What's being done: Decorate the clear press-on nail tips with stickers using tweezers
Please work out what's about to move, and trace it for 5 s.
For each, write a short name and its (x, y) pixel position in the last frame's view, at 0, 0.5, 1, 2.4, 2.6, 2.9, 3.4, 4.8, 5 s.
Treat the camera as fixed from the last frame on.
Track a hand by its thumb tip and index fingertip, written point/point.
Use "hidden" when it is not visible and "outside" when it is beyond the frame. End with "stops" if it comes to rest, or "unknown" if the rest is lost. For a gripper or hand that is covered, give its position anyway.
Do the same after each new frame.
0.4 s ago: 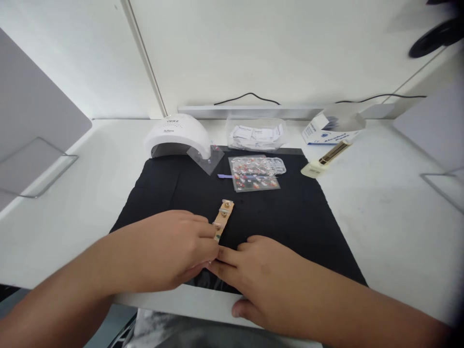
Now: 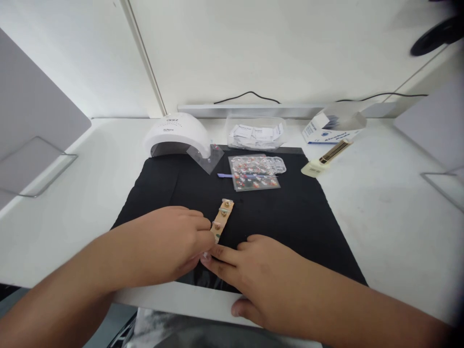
wooden nail tip stand: (220, 225) (218, 226) (217, 231) (217, 232) (217, 232) (217, 232) (217, 232) (213, 213) (212, 211)
small white wipe: hidden (194, 225) (189, 221) hidden (285, 148) stops
left hand: (202, 251)/(200, 259) (192, 224)/(183, 234) (187, 220)/(180, 230) (300, 136)/(298, 128) unknown
right hand: (232, 311)/(202, 260) (234, 312)/(202, 262) (244, 302)/(223, 274) (243, 252)/(243, 244) (243, 253)/(244, 243) (243, 252)/(246, 245) (243, 248)/(260, 246) unknown

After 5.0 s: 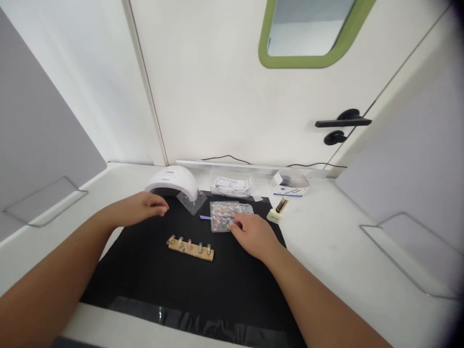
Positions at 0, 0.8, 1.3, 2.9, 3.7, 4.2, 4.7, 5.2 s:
clear sheet with a few stickers: (192, 202) hidden hidden hidden (179, 193) (186, 204) (182, 205) (179, 212)
purple tweezers: (216, 218) (216, 218) (216, 218) (197, 210) (205, 211) (217, 200) (222, 221) (217, 253)

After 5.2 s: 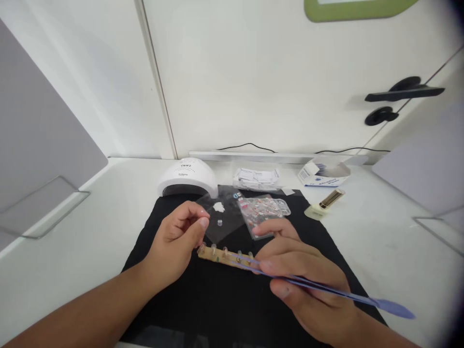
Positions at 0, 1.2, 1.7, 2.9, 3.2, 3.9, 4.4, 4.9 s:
clear sheet with a few stickers: (221, 217) (225, 226) (227, 229) (227, 229) (228, 231) stops
purple tweezers: (319, 287) (319, 287) (323, 300) (324, 298) (323, 299) (324, 296) (323, 290) (321, 286)
left hand: (207, 218)/(206, 219) (223, 241)/(222, 245) (227, 246)/(231, 247) (231, 247)/(229, 254) (231, 250)/(231, 258) (230, 255)/(233, 264) (232, 256)/(232, 263) (232, 253)/(232, 259)
right hand: (273, 283)/(261, 276) (280, 275)/(269, 266) (282, 285)/(270, 281) (284, 282)/(272, 277) (283, 282)/(272, 283) (286, 286)/(270, 290) (284, 278)/(271, 272) (286, 275)/(273, 269)

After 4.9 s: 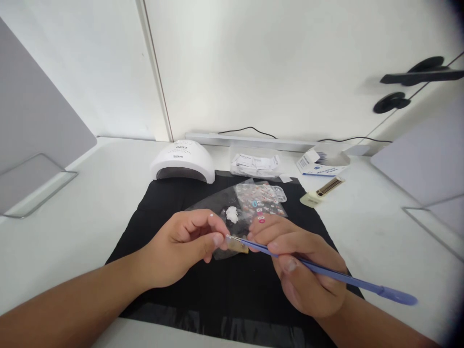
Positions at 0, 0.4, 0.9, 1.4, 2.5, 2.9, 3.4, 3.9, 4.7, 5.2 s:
clear sheet with a few stickers: (225, 217) (223, 210) (207, 192) (198, 199) stops
purple tweezers: (315, 268) (311, 266) (313, 266) (299, 242) (283, 242) (287, 258) (290, 259) (291, 258) (285, 254) (285, 257)
left hand: (227, 235)/(227, 241) (224, 228)/(220, 235) (206, 201)/(205, 208) (186, 185)/(179, 186) (209, 249)/(209, 242) (211, 259)/(216, 238) (212, 249)/(217, 246) (214, 249)/(216, 248) (214, 259)/(220, 243) (216, 256)/(221, 244)
right hand: (281, 257)/(269, 251) (272, 255)/(261, 250) (276, 256)/(263, 250) (266, 227)/(260, 229) (247, 233)/(258, 243) (244, 243)/(255, 258) (247, 242)/(257, 257) (247, 244)/(258, 257) (244, 244)/(254, 257) (242, 247)/(251, 256)

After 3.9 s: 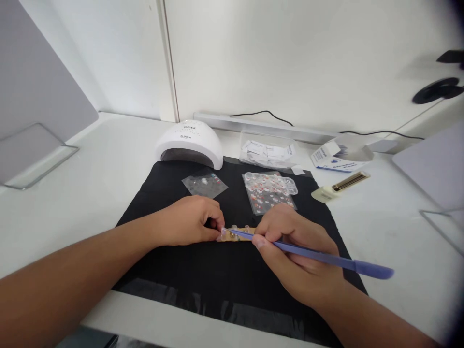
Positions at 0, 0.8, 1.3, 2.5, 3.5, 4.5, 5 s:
purple tweezers: (309, 253) (302, 249) (301, 252) (297, 246) stops
left hand: (217, 235)/(219, 235) (217, 246)/(225, 230) (220, 242)/(226, 231) (219, 240)/(224, 234) (219, 240)/(225, 234) (222, 238)/(227, 234) (221, 232)/(227, 233)
right hand: (258, 234)/(270, 249) (253, 234)/(265, 248) (250, 236)/(261, 247) (251, 238)/(260, 242) stops

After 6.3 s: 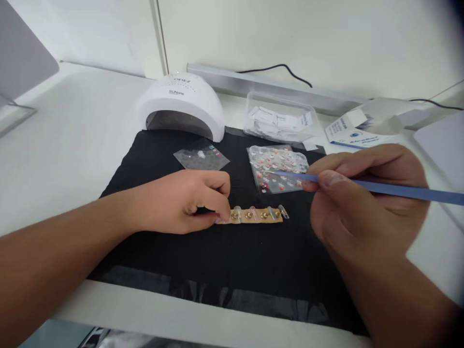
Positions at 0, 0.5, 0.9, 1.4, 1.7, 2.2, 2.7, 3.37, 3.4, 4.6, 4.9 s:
purple tweezers: (366, 187) (369, 186) (378, 186) (382, 186) (382, 186) (383, 185) (389, 187) (392, 186) (392, 186) (397, 185) (399, 185)
left hand: (213, 211)/(224, 226) (218, 214)/(229, 225) (217, 214)/(227, 226) (211, 209)/(225, 223) (210, 210)/(226, 223) (208, 211)/(225, 226) (224, 214)/(232, 217) (229, 214)/(229, 219) (228, 214)/(229, 219) (232, 206)/(229, 217) (229, 214)/(230, 221)
right hand: (317, 171)/(343, 175) (315, 171)/(342, 176) (313, 171)/(345, 173) (315, 173)/(348, 174) (316, 172)/(348, 173) (316, 172)/(346, 173) (315, 172)/(345, 173) (314, 172)/(345, 173) (314, 172)/(345, 174) (318, 172)/(351, 172) (318, 170)/(353, 172)

